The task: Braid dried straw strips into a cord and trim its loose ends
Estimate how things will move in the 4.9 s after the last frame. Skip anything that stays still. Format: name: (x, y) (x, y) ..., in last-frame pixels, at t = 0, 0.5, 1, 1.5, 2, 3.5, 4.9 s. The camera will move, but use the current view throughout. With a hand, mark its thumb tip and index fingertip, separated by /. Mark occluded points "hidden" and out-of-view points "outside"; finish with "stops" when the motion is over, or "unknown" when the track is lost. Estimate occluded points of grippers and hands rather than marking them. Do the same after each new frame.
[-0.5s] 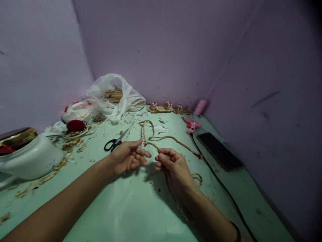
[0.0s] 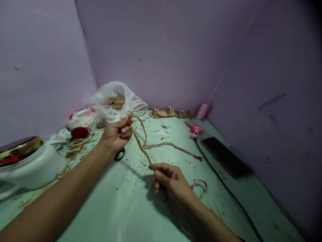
braided straw cord: (144, 151) (161, 134) (158, 146) (153, 150) (155, 155) (164, 149) (161, 151)
black-handled scissors: (120, 152) (120, 152) (120, 152) (120, 152) (120, 152) (149, 162) (139, 149)
right hand: (151, 171)/(152, 169) (162, 156)/(159, 158) (161, 158)/(160, 160) (154, 170)/(151, 168) (155, 170)/(156, 170) (166, 160)/(165, 157) (164, 165)/(160, 155)

